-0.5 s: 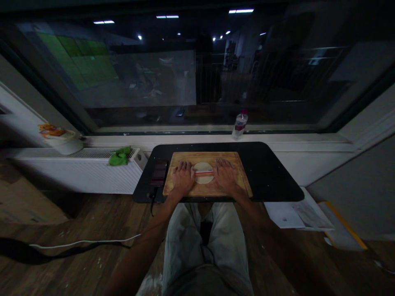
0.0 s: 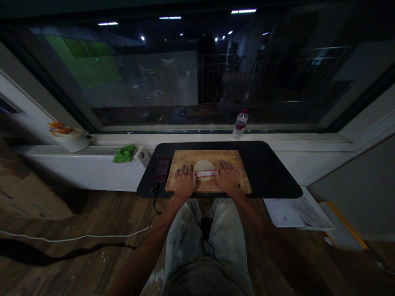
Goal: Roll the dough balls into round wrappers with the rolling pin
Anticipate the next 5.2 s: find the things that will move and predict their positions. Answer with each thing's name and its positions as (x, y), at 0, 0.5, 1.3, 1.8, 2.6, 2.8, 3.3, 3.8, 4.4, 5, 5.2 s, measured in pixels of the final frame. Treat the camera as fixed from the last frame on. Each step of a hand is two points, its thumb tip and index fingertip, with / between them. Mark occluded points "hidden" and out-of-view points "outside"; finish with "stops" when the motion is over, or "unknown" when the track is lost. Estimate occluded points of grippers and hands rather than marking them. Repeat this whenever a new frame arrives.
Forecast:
left hand: (194, 171)/(192, 165) (194, 176)/(193, 167) (195, 173)/(193, 166) (193, 162)/(191, 158) (192, 155)/(191, 154) (193, 156)/(192, 154) (193, 161)/(192, 159) stops
right hand: (217, 168)/(217, 162) (218, 172)/(219, 163) (218, 171)/(219, 162) (214, 159)/(214, 155) (212, 156)/(214, 149) (214, 159)/(213, 150) (214, 162)/(215, 156) (214, 168)/(217, 160) (212, 177)/(217, 165) (213, 171)/(217, 162) (214, 167)/(216, 160)

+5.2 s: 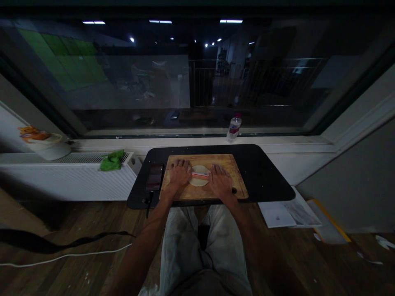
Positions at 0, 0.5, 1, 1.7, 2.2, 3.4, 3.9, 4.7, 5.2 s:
left hand: (188, 166)/(189, 163) (189, 165)/(189, 163) (190, 166)/(189, 164) (190, 170)/(190, 169) (191, 176)/(190, 170) (191, 183)/(192, 175) (198, 184)/(192, 171) (199, 183)/(192, 174) (195, 182)/(193, 174)
right hand: (209, 172)/(211, 164) (208, 162)/(210, 156) (209, 163)/(209, 157) (211, 168)/(210, 161) (212, 173)/(211, 166) (213, 180)/(212, 170) (210, 175)/(209, 165) (203, 183)/(205, 169) (203, 182)/(204, 168)

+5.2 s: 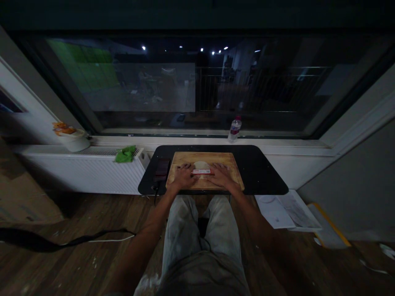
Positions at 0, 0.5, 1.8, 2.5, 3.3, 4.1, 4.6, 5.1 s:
right hand: (204, 177)/(206, 164) (204, 176)/(206, 165) (207, 176)/(205, 166) (205, 177)/(206, 167) (208, 176)/(206, 166) (211, 169)/(208, 166) (211, 173)/(207, 168) (210, 177)/(207, 169)

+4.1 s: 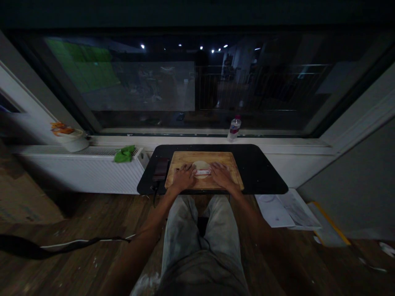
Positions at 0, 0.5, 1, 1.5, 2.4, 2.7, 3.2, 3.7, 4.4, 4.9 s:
wooden rolling pin with red and white label: (203, 172) (203, 174) (204, 175) (211, 162) (215, 160) (214, 161) (205, 166) (204, 167) (204, 169) (205, 172)
left hand: (194, 171)/(196, 168) (195, 177)/(197, 171) (196, 178)/(198, 172) (204, 172)/(196, 162) (208, 179)/(209, 165) (204, 166)/(207, 160) (193, 162)/(193, 162) (193, 160)/(194, 157) (194, 164)/(194, 161) (195, 167)/(195, 166)
right hand: (210, 168)/(207, 165) (210, 172)/(207, 168) (210, 177)/(206, 169) (218, 167)/(216, 162) (221, 165)/(219, 161) (220, 166)/(218, 161) (215, 163)/(212, 162) (213, 160)/(214, 150) (215, 165)/(214, 155) (215, 165)/(215, 160)

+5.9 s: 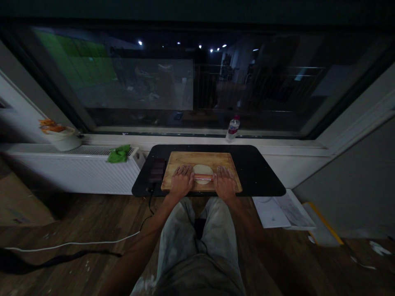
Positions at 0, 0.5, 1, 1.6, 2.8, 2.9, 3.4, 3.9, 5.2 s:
wooden rolling pin with red and white label: (203, 178) (203, 180) (202, 180) (202, 173) (202, 168) (202, 168) (202, 170) (202, 172) (202, 174)
left hand: (192, 173)/(194, 167) (192, 178)/(194, 170) (192, 179)/(194, 171) (192, 166)/(192, 163) (192, 156)/(191, 153) (192, 156)/(191, 154) (194, 158)/(192, 156) stops
right hand: (215, 174)/(217, 166) (215, 179)/(217, 168) (215, 180)/(217, 170) (213, 166)/(214, 160) (213, 158)/(214, 151) (214, 160)/(214, 152) (214, 166)/(214, 154) (213, 167)/(217, 159) (208, 175)/(214, 167)

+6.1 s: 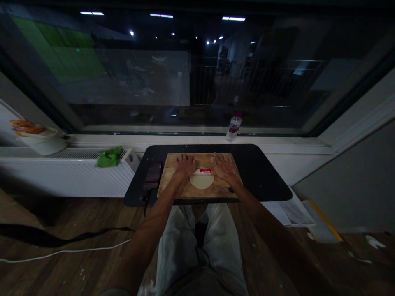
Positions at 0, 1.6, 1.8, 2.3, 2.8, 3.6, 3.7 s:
wooden rolling pin with red and white label: (203, 171) (202, 179) (201, 179) (199, 182) (199, 181) (198, 172) (198, 172)
left hand: (195, 160)/(193, 158) (197, 162)/(193, 158) (197, 163)/(194, 159) (191, 170)/(190, 166) (189, 177)/(189, 169) (189, 161)/(187, 159) (188, 159)/(186, 157)
right hand: (212, 159)/(214, 153) (212, 178)/(215, 162) (211, 179)/(216, 165) (209, 180)/(212, 167) (209, 171)/(209, 162) (208, 150)/(208, 148) (209, 149)/(208, 148)

